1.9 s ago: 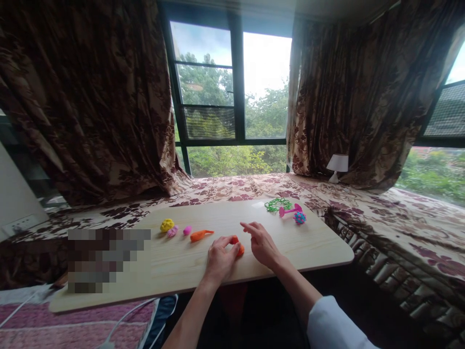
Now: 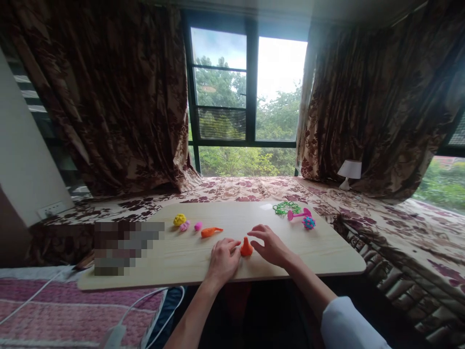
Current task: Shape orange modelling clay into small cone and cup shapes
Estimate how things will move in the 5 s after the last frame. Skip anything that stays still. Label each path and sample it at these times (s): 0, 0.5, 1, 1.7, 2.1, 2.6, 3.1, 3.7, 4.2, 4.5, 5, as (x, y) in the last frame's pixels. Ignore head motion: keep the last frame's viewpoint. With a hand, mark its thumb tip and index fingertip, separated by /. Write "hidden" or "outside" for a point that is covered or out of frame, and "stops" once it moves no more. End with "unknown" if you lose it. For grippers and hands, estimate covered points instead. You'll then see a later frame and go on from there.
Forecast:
orange clay cone: (246, 248) (244, 248) (243, 238) (245, 235) (244, 236) (244, 238) (245, 239) stops
left hand: (239, 247)/(243, 243) (237, 246)/(241, 240) (243, 244)/(241, 229) (241, 240)/(241, 235) (241, 238)/(242, 236) (242, 238)/(243, 241) (239, 238)/(241, 244) (240, 238)/(242, 248) (245, 240)/(244, 249) stops

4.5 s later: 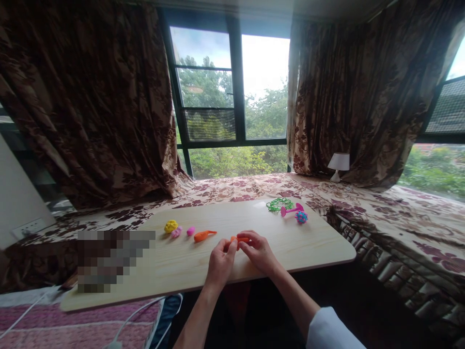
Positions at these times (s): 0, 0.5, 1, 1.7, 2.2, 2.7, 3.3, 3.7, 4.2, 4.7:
left hand: (236, 242)/(237, 251) (235, 241)/(237, 252) (232, 241)/(235, 250) (236, 243)/(240, 242) (233, 242)/(239, 245) (233, 241)/(236, 248) (234, 242)/(236, 251) (232, 242)/(235, 252) (231, 242)/(236, 251) (229, 240)/(233, 241)
right hand: (242, 243)/(238, 237) (241, 243)/(238, 238) (241, 242)/(239, 235) (241, 244)/(237, 240) (243, 243)/(239, 238) (242, 244)/(237, 237) (241, 245)/(235, 238) (242, 246)/(234, 237) (242, 244)/(238, 236) (245, 240)/(243, 227)

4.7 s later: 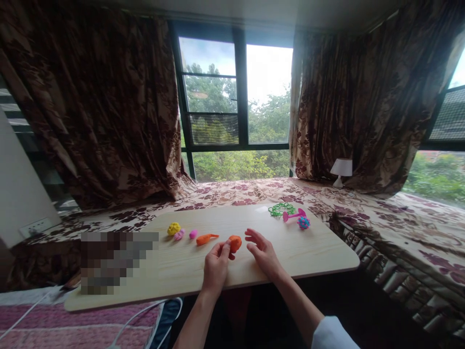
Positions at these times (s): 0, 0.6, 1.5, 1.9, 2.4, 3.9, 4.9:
orange clay cone: (235, 243) (239, 245) (242, 254) (240, 254) (239, 248) (245, 250) (245, 251)
left hand: (232, 243)/(236, 245) (238, 251)/(239, 240) (240, 253)/(240, 250) (237, 256)/(238, 256) (239, 251)/(240, 246) (246, 256)/(246, 241) (247, 257)/(246, 242)
right hand: (248, 244)/(246, 230) (246, 245)/(244, 241) (250, 250)/(243, 249) (248, 253)/(244, 254) (252, 243)/(245, 243) stops

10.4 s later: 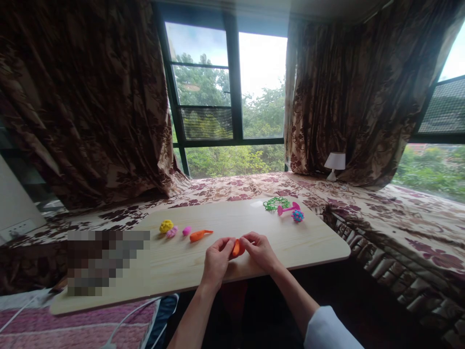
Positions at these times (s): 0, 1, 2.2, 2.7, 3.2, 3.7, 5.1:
orange clay cone: (236, 248) (236, 244) (239, 245) (237, 243) (237, 242) (236, 248) (226, 253)
right hand: (244, 238)/(240, 243) (244, 239)/(239, 242) (246, 238)/(242, 240) (245, 238)/(241, 241) (248, 238)/(242, 234) (243, 244)/(237, 241) (238, 242)/(233, 236)

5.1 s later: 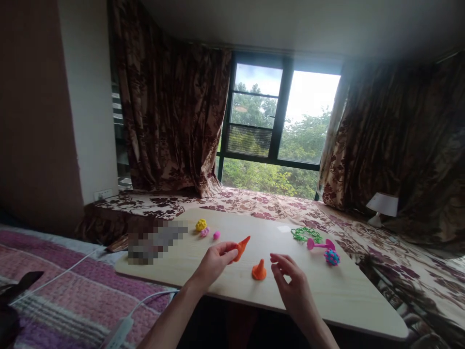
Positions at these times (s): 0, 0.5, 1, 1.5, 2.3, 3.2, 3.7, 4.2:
orange clay cone: (259, 270) (259, 270) (259, 270) (257, 267) (266, 259) stops
carrot-shaped orange clay piece: (242, 247) (235, 274) (222, 265) (230, 240) hidden hidden hidden hidden
left hand: (238, 251)/(241, 248) (241, 256)/(247, 251) (224, 240)/(222, 257) (241, 242)/(239, 238) (233, 245)/(235, 240) (237, 272)/(238, 260) (231, 264)/(231, 253) unknown
right hand: (276, 264)/(270, 255) (245, 267)/(238, 257) (273, 273)/(266, 261) (264, 262)/(260, 256) (297, 261)/(291, 254) (295, 265)/(288, 262) stops

